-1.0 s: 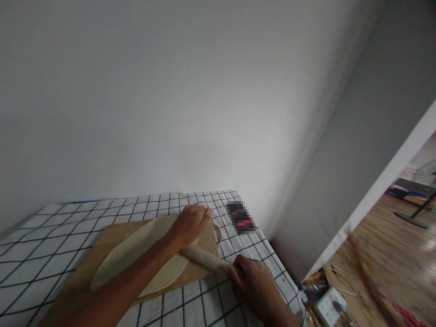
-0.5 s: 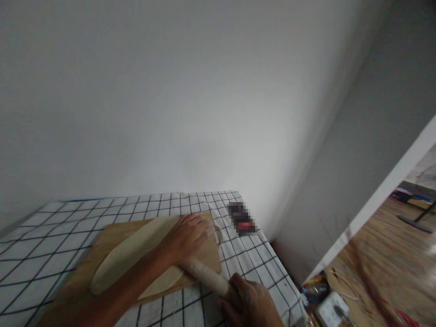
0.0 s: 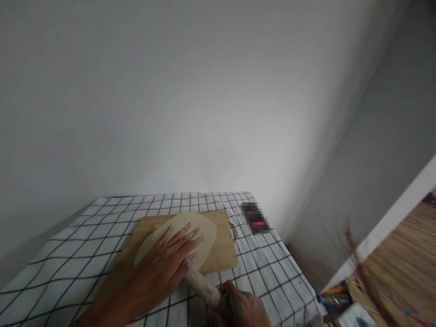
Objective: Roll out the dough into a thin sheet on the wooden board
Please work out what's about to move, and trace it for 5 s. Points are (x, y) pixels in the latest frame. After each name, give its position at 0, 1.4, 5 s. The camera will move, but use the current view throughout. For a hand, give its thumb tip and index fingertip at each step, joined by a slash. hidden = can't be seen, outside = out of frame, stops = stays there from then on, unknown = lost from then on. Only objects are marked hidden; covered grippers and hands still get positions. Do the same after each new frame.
wooden rolling pin: (198, 282) (227, 234) (197, 272)
left hand: (186, 262)/(204, 245) (224, 223)/(230, 214) (205, 241)/(216, 227)
right hand: (218, 322)/(220, 300) (238, 241)/(248, 244) unknown

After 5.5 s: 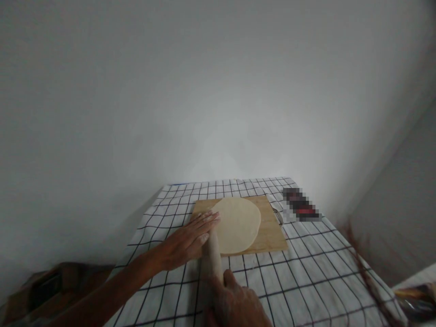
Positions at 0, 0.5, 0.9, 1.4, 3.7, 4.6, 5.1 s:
wooden rolling pin: (215, 256) (195, 248) (209, 250) (189, 254) (198, 257) (203, 244) (252, 231)
left hand: (204, 235)/(220, 221) (178, 226)/(187, 207) (235, 216)/(240, 205) (190, 224)/(196, 208) (201, 227)/(202, 208) (194, 227)/(198, 209) (247, 212)/(250, 200)
right hand: (212, 323)/(203, 280) (191, 314)/(183, 288) (206, 307)/(198, 283) (185, 318)/(177, 290) (212, 310)/(198, 290) (222, 277)/(210, 245) (269, 246)/(265, 242)

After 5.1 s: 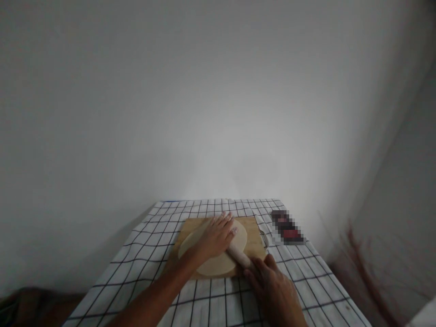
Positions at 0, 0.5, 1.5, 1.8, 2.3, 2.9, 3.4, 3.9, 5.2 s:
wooden rolling pin: (237, 253) (251, 241) (249, 245) (254, 240) (236, 243) (231, 258) (242, 247) (245, 250) (258, 282)
left hand: (234, 233)/(238, 221) (262, 199)/(264, 202) (255, 218)/(260, 214) (269, 206)/(272, 203) (245, 204)/(250, 197) (227, 250)/(237, 232) (254, 214)/(257, 209) (248, 215)/(255, 211) (249, 265)/(255, 246)
right hand: (251, 270)/(249, 265) (263, 258)/(262, 251) (260, 260)/(260, 254) (262, 259)/(264, 250) (254, 268)/(252, 253) (250, 272)/(247, 266) (258, 264)/(256, 260) (260, 268)/(257, 261) (282, 301)/(281, 292)

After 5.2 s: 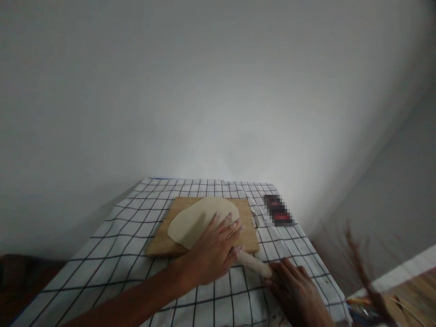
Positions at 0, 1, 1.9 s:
wooden rolling pin: (247, 260) (252, 233) (241, 259)
left hand: (239, 245)/(246, 227) (258, 206)/(260, 198) (230, 238)/(240, 220)
right hand: (267, 277)/(268, 269) (272, 248)/(275, 249) (259, 287)/(262, 289)

